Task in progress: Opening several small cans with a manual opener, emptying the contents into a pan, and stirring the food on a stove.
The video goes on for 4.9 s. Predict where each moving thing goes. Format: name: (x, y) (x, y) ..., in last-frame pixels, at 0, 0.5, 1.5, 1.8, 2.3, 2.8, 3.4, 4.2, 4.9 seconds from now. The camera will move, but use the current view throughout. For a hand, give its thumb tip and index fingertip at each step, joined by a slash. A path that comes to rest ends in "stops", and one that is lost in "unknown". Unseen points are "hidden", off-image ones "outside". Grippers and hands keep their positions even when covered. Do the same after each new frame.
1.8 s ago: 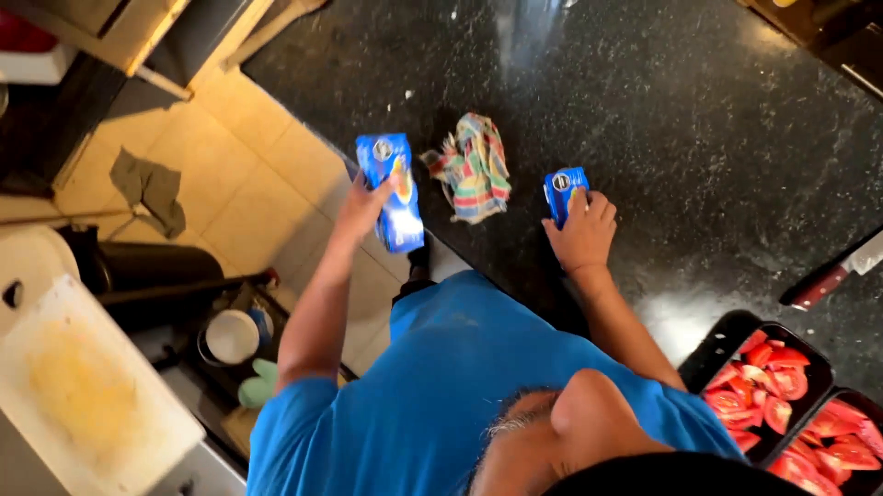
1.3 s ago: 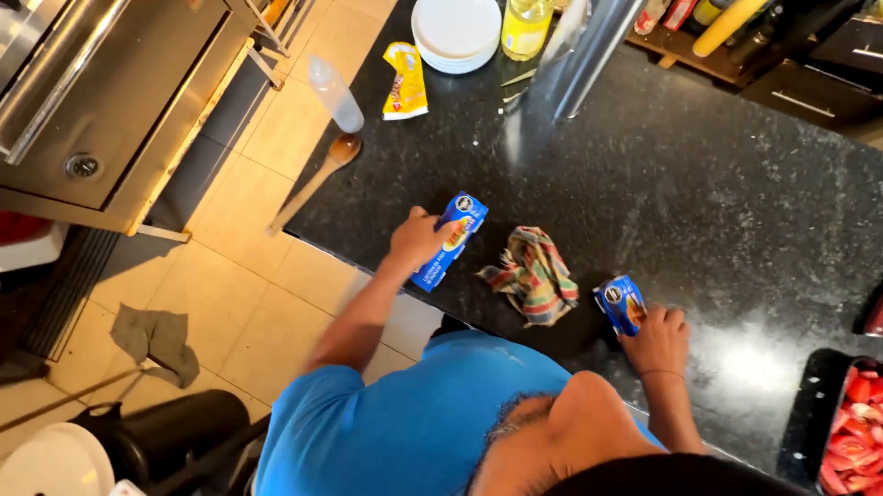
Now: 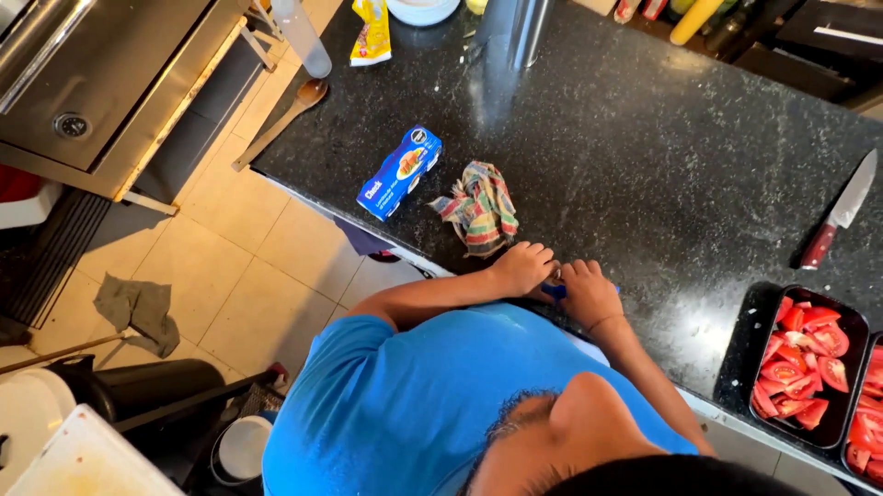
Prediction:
blue cardboard tuna pack: (557, 288) (578, 272) (579, 266) (576, 268) (553, 289) (551, 291) (550, 284) (560, 278) (583, 273)
left hand: (556, 304)/(544, 268) (561, 272)/(553, 255) (552, 286)/(565, 264) (551, 284)/(558, 265) (542, 298)/(542, 278) (540, 303)/(543, 280) (539, 300)/(544, 280) (547, 295)/(548, 273) (566, 290)/(571, 254)
right hand: (565, 300)/(569, 279) (563, 293)/(564, 271) (641, 284)/(651, 280) (622, 289)/(629, 269) (554, 302)/(561, 289) (544, 303)/(560, 294) (554, 297)/(573, 302) (578, 275)/(590, 257) (629, 265)/(626, 260)

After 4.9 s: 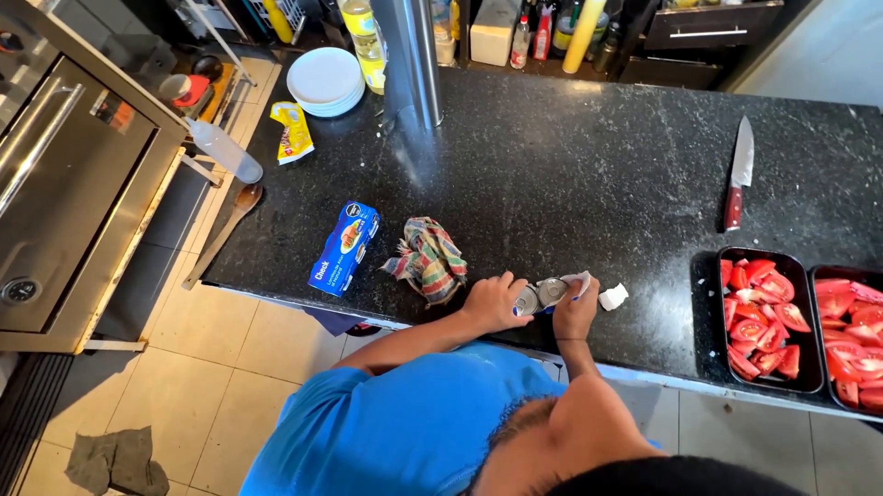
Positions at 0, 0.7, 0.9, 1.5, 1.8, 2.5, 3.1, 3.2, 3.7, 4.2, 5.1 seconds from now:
blue cardboard tuna pack: (541, 298) (537, 287) (530, 293) (524, 284) (513, 291) (523, 284) (521, 285) (520, 284) (530, 294) (527, 285) (527, 278)
large torn cardboard scrap: (579, 284) (575, 278) (602, 290) (609, 269) (615, 241) stops
left hand: (529, 319)/(523, 283) (528, 315)/(519, 273) (531, 309)/(517, 271) (516, 304)/(504, 269) (508, 315)/(494, 281) (520, 312)/(499, 263) (521, 303)/(514, 268) (520, 299)/(512, 268) (525, 302)/(521, 272) (537, 313)/(515, 267) (541, 315)/(518, 273)
right hand: (579, 278)/(576, 275) (571, 278)/(579, 278) (585, 278)/(582, 277) (611, 289)/(652, 268) (534, 299)/(534, 292) (535, 294)/(536, 300) (509, 318)/(531, 310) (499, 329)/(524, 309) (506, 317)/(539, 320) (516, 321)/(530, 312) (502, 315)/(518, 291)

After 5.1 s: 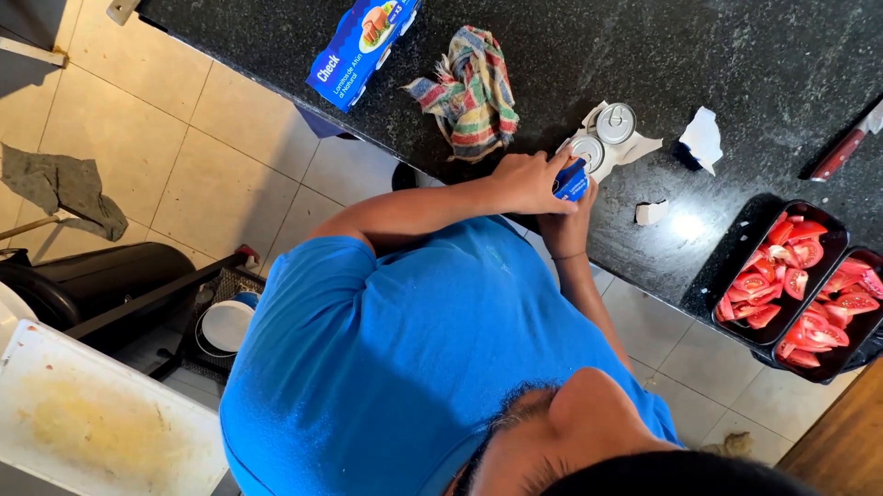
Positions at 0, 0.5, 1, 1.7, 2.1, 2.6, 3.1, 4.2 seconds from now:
blue cardboard tuna pack: (585, 163) (571, 159) (566, 150) (579, 118) (594, 184) (656, 171) (676, 177) (676, 177)
blue cardboard tuna pack: (362, 47) (362, 47) (362, 47) (362, 47) (362, 47) hidden hidden (572, 201)
small silver can: (615, 123) (615, 86) (626, 13) hidden hidden hidden hidden hidden
small silver can: (586, 152) (590, 123) (593, 48) hidden hidden hidden hidden hidden
left hand: (581, 211)/(571, 147) (526, 180)/(554, 156) (532, 185)/(557, 155) (522, 177)/(540, 134) (514, 203)/(535, 161) unknown
right hand: (531, 191)/(563, 171) (576, 149)/(587, 116) (574, 66)/(587, 43) (579, 156)/(612, 136) (605, 206)/(628, 185) (649, 182)/(666, 163) (523, 153)/(540, 126) (583, 222)/(605, 189)

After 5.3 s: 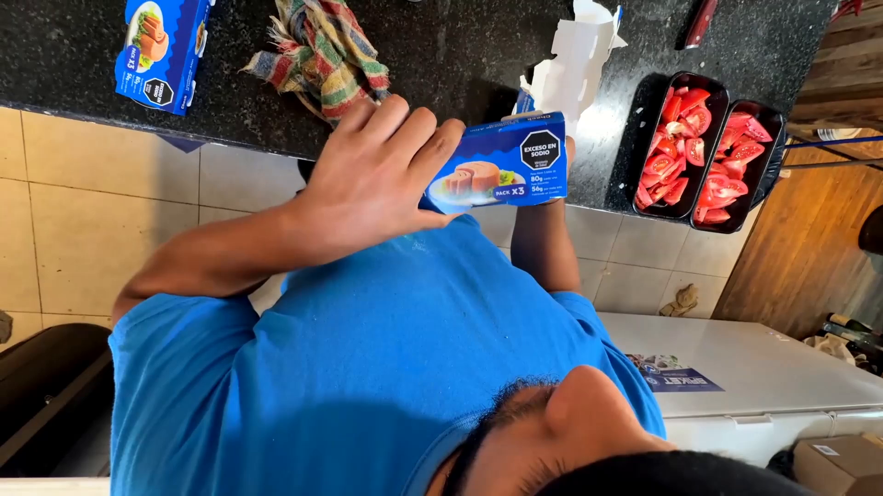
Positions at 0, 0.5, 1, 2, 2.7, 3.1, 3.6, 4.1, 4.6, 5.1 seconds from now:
blue cardboard tuna pack: (490, 165) (486, 152) (461, 156) (428, 150) (436, 97) (433, 96) (387, 92) (414, 115) (414, 117) (420, 98)
left hand: (457, 192)/(446, 126) (466, 186)/(450, 118) (467, 199)/(451, 128) (443, 163)/(444, 136) (442, 127)/(423, 74) (427, 135)/(417, 73) (397, 86)/(399, 76) (416, 99)/(433, 111) (421, 82)/(436, 95) (395, 57)/(450, 80)
right hand: (512, 155)/(514, 137) (513, 149)/(517, 137) (520, 135)/(520, 147) (486, 129)/(508, 122) (484, 87)/(500, 72) (462, 95)/(474, 72) (478, 76)/(479, 60) (432, 128)/(450, 84) (439, 81)/(448, 110) (496, 66)/(489, 94)

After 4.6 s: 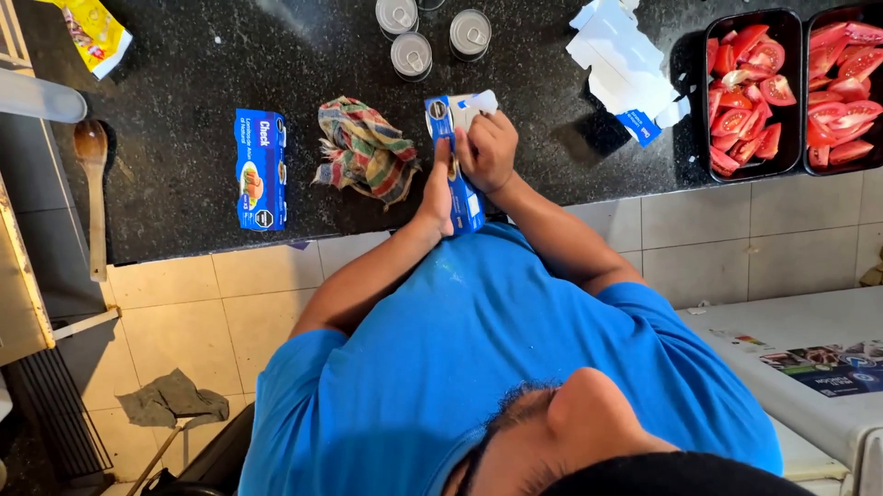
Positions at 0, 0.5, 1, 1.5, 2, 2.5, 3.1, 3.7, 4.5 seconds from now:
blue cardboard tuna pack: (454, 163) (451, 146) (464, 174) (473, 176) (466, 173) (455, 185) (448, 191) (445, 185) (427, 164)
small silver can: hidden (456, 145) hidden hidden hidden hidden hidden (475, 188) (465, 72)
left hand: (442, 135)/(465, 138) (414, 126)/(470, 123) (492, 176)/(467, 160) (501, 210)/(464, 172) (484, 206)/(452, 169) (468, 207)/(469, 203) (464, 221)/(464, 215) (449, 204)/(457, 197) (438, 194)/(424, 167)
right hand: (456, 129)/(474, 148) (500, 98)/(504, 122) (478, 191)/(465, 152) (483, 185)/(486, 165) (482, 155)/(490, 149) (462, 186)/(465, 170) (471, 174)/(460, 169) (493, 184)/(485, 161) (450, 232)/(442, 177)

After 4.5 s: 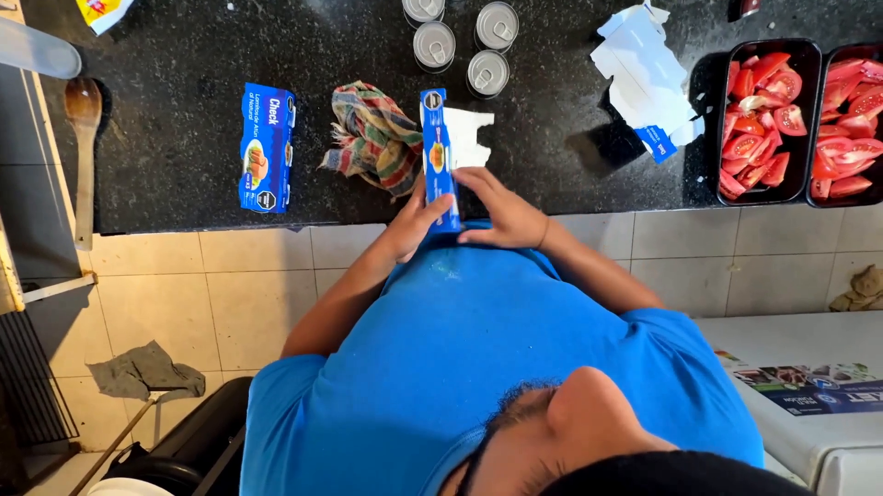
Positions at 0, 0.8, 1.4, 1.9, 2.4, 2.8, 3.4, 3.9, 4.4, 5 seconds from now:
blue cardboard tuna pack: (441, 160) (487, 160) (496, 127) (510, 118) (492, 113) (477, 93) (450, 110) (613, 80) (619, 115) (619, 115)
blue cardboard tuna pack: (266, 147) (266, 147) (266, 147) (266, 147) (266, 147) (266, 147) (266, 147) (262, 131) (434, 180) (478, 180)
small silver can: hidden hidden hidden hidden (477, 160) (460, 179) (439, 139) (418, 98) stops
left hand: (451, 191)/(436, 161) (489, 162)/(487, 179) (493, 117)/(485, 144) (487, 114)/(474, 137) (462, 108)/(465, 126) (441, 90)/(449, 111) (443, 166)/(442, 148) (300, 143)/(222, 123) (440, 192)/(423, 161) (480, 119)/(470, 83)
right hand: (460, 232)/(457, 174) (472, 215)/(470, 165) (484, 175)/(490, 160) (488, 168)/(487, 146) (472, 177)/(482, 162) (470, 192)/(463, 167) (479, 186)/(493, 130) (650, 113)/(677, 75) (459, 142)/(454, 89) (501, 84)/(503, 114)

